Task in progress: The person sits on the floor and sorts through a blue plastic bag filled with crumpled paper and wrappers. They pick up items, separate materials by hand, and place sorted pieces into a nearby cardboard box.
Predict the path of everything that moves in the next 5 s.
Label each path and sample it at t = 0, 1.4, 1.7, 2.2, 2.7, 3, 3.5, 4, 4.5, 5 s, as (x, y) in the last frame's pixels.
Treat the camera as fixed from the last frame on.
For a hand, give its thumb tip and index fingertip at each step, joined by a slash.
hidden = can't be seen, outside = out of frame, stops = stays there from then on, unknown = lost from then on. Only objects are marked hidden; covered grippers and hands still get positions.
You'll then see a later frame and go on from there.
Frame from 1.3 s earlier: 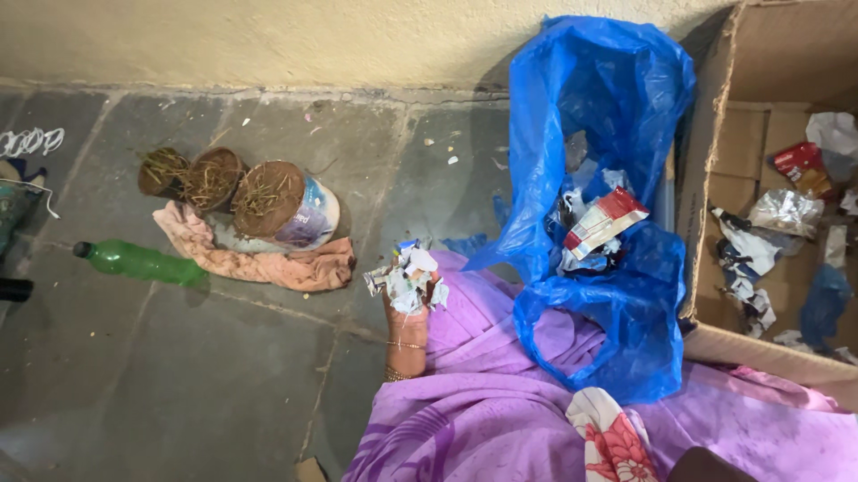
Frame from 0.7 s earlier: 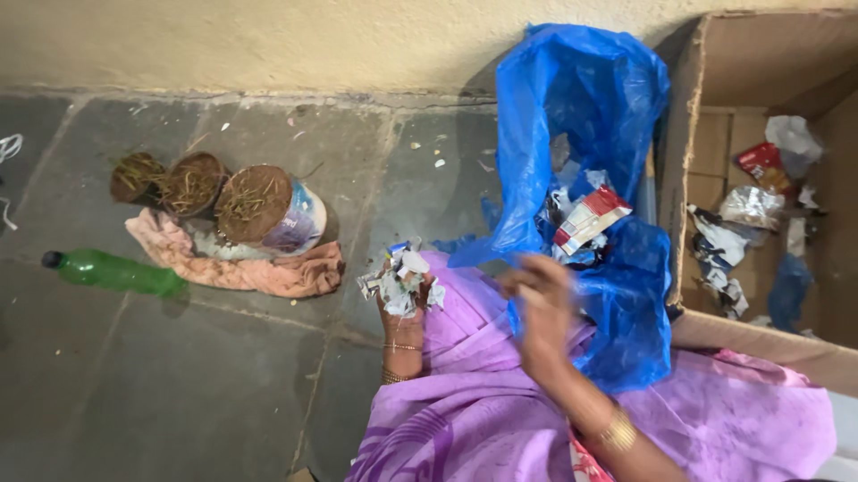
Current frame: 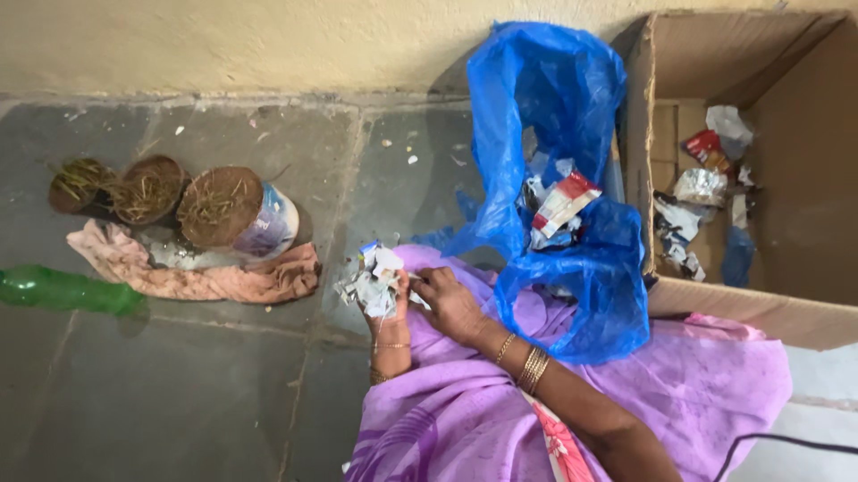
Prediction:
bunch of torn paper and wrapper scraps: (374, 280) (374, 281) (376, 281) (375, 282) (376, 283) (375, 283) (409, 249) (539, 175) (533, 182) (528, 177)
left hand: (359, 272)/(371, 255) (359, 273)/(370, 257) (361, 269)/(372, 256) (359, 274)/(368, 257) (361, 271)/(370, 256) (360, 274)/(370, 258) (389, 243)/(403, 230) (511, 153)/(521, 151) (514, 154)/(524, 155) (518, 150)/(526, 152)
right hand: (419, 309)/(409, 281) (535, 316)/(525, 308) (555, 304)/(551, 289) (485, 368)/(480, 336) (506, 317)/(526, 321) (509, 358)/(504, 355) (498, 375)/(491, 364) (526, 306)/(526, 292) (591, 159)/(579, 162) (582, 186)/(577, 183)

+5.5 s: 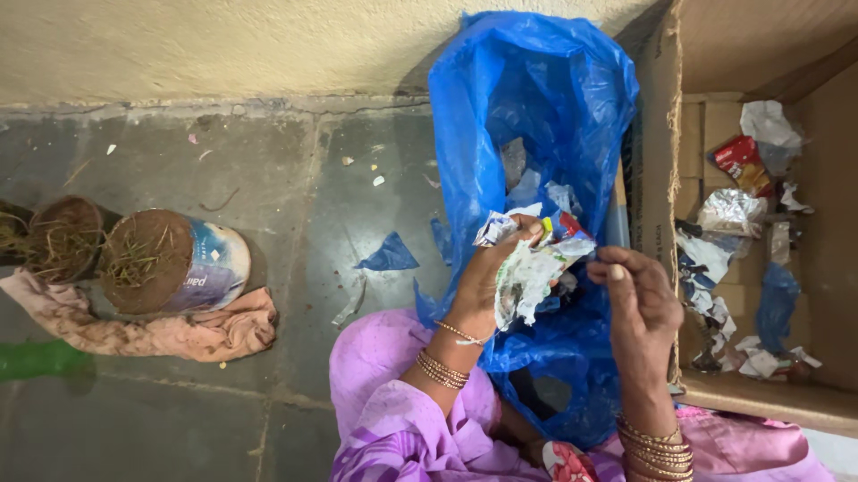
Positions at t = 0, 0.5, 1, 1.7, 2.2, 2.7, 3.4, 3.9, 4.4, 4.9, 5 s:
bunch of torn paper and wrapper scraps: (536, 266) (536, 263) (523, 266) (522, 258) (542, 283) (544, 284) (533, 274) (542, 260) (531, 251) (515, 245) (515, 246)
green and white printed wrapper: hidden hidden hidden (495, 291) (511, 311) (507, 305) (485, 305) (458, 306) (529, 300) (611, 294) (589, 283)
translucent white plastic scrap: hidden hidden hidden hidden hidden hidden hidden (530, 264) (517, 248) (485, 230) (488, 231)
left hand: (530, 230)/(534, 232) (524, 226)/(527, 223) (517, 225)/(531, 229) (515, 226)/(535, 225) (545, 253)/(552, 244) (557, 256)/(560, 250) (545, 244)/(552, 234) (549, 255)/(554, 245) (530, 238)/(530, 233) (514, 222)/(524, 219) (515, 222)/(525, 220)
right hand: (615, 270)/(612, 253) (506, 334)/(558, 280) (619, 276)/(607, 250) (584, 281)/(576, 275) (558, 293)/(591, 242) (601, 283)/(606, 274) (545, 314)/(584, 267) (481, 354)/(450, 325) (485, 357)/(452, 323) (615, 289)/(632, 278) (594, 282)/(610, 268)

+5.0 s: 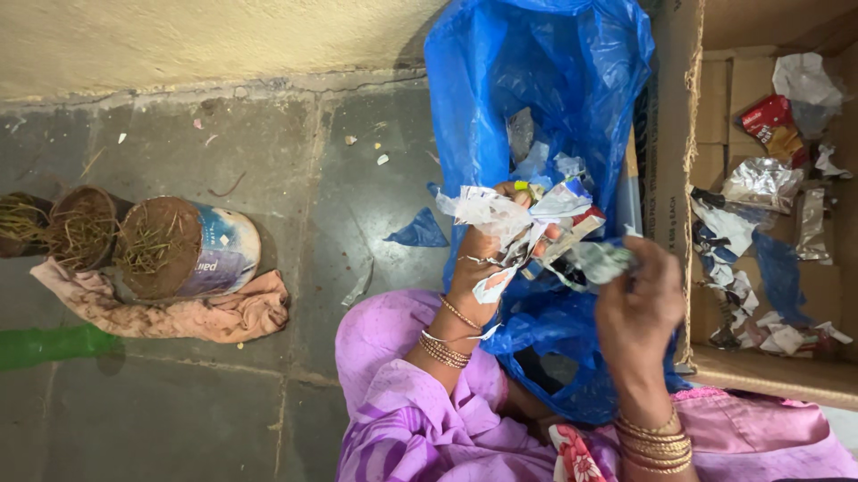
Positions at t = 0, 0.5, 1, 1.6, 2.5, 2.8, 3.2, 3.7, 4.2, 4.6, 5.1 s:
bunch of torn paper and wrapper scraps: (517, 225) (522, 228) (519, 222) (521, 211) (534, 241) (535, 251) (526, 241) (522, 253) (532, 264) (533, 264) (541, 268)
green and white printed wrapper: (598, 261) (581, 247) (570, 252) (570, 252) hidden hidden hidden hidden hidden hidden hidden
blue and white paper strip: hidden hidden hidden hidden (589, 240) (605, 257) (620, 248) (645, 228) (557, 190) stops
translucent white plastic scrap: (488, 210) (495, 213) (487, 206) (490, 196) (509, 221) (520, 231) (512, 222) (503, 240) (516, 251) (512, 252) (535, 257)
yellow and white wrapper strip: hidden hidden hidden hidden hidden hidden (574, 260) (571, 274) (576, 278) (575, 279) (579, 244)
left hand: (516, 200)/(528, 196) (528, 201)/(541, 204) (520, 197)/(528, 194) (520, 196)/(533, 193) (545, 220)/(557, 212) (551, 227)/(561, 216) (549, 225)/(556, 215) (549, 230)/(555, 215) (563, 249)/(570, 233) (565, 253)/(570, 236) (560, 260)/(575, 231)
right hand: (604, 259)/(621, 244) (614, 263)/(611, 235) (567, 282)/(566, 268) (496, 344)/(502, 338) (622, 268)/(627, 234) (605, 263)/(604, 250) (654, 250)/(651, 244) (677, 249)/(683, 247) (609, 279)/(615, 238) (639, 254)/(637, 248) (551, 280)/(561, 258)

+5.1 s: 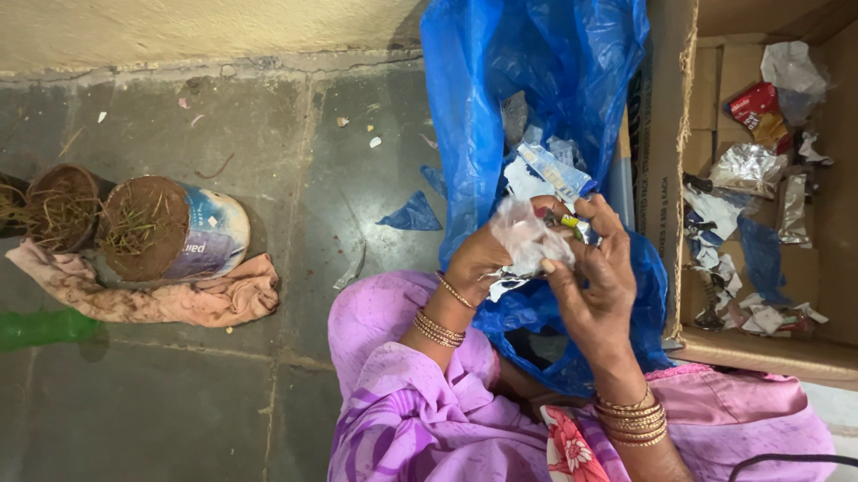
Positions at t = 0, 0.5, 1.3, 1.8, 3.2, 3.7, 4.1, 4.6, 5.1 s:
bunch of torn paper and wrapper scraps: (534, 246) (538, 248) (527, 231) (513, 227) (512, 219) (502, 216) (515, 221) (538, 245) (543, 248)
translucent white plastic scrap: (528, 236) (726, 228) hidden hidden hidden hidden hidden hidden hidden
yellow and white wrapper strip: (571, 224) (574, 255) (563, 222) (644, 260) hidden hidden hidden hidden hidden
left hand: (552, 239)/(567, 211) (557, 228)/(564, 212) (542, 202)/(546, 193) (526, 191)/(527, 192) (517, 189)/(522, 186) (507, 178)/(506, 176) (531, 187)/(533, 185) (562, 221)/(567, 217) (562, 229)/(564, 221)
right hand: (544, 257)/(553, 235) (703, 243)/(708, 228) (577, 253)/(565, 236) (671, 239)/(667, 233) (675, 239)/(656, 219) (538, 264)/(530, 252) (570, 251)/(563, 223) (595, 234)/(593, 225) (647, 225)/(642, 227)

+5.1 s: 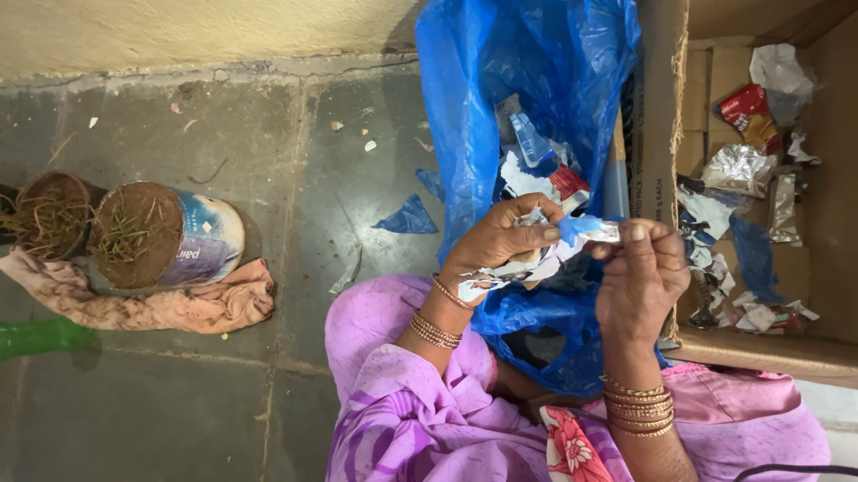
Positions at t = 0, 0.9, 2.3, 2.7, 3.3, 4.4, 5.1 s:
bunch of torn paper and wrapper scraps: (539, 252) (526, 234) (536, 234) (536, 234) (556, 224) (565, 233) (553, 227)
left hand: (557, 233)/(559, 224) (541, 204)/(541, 198) (543, 197)/(542, 192) (542, 196)/(540, 193) (537, 192)/(536, 191) (571, 217)/(569, 211) (558, 202)/(555, 200)
right hand: (641, 229)/(636, 230) (582, 256)/(588, 231) (558, 251)/(561, 240) (546, 258)/(547, 229) (580, 242)/(584, 229) (575, 234)/(590, 225) (572, 241)/(581, 221)

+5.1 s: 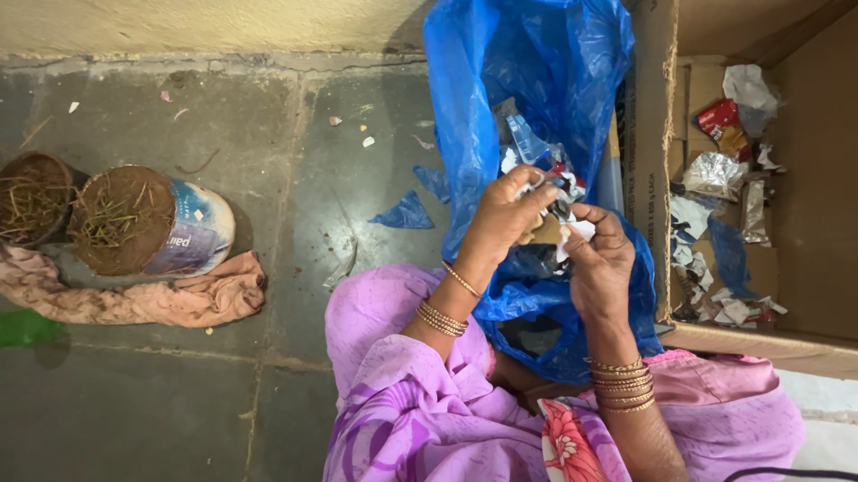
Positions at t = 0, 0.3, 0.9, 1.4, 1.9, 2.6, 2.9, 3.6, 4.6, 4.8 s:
bunch of torn paper and wrapper scraps: (551, 217) (534, 203) (540, 209) (542, 213) (542, 225) (549, 243) (552, 240) (562, 244) (550, 245) (555, 243)
left hand: (556, 192)/(552, 191) (530, 171)/(525, 170) (543, 183)/(540, 178) (553, 194)/(554, 188) (558, 206)/(559, 202) (573, 237)/(581, 218) (568, 237)/(581, 210) (577, 255)/(594, 188) (568, 244)/(582, 213) (573, 244)/(592, 197)
right hand: (568, 230)/(577, 211) (592, 219)/(594, 209) (610, 220)/(599, 199) (595, 220)/(592, 216) (578, 221)/(576, 206) (599, 224)/(599, 214) (571, 232)/(573, 212) (609, 221)/(605, 212) (576, 229)/(573, 211) (606, 223)/(582, 210)

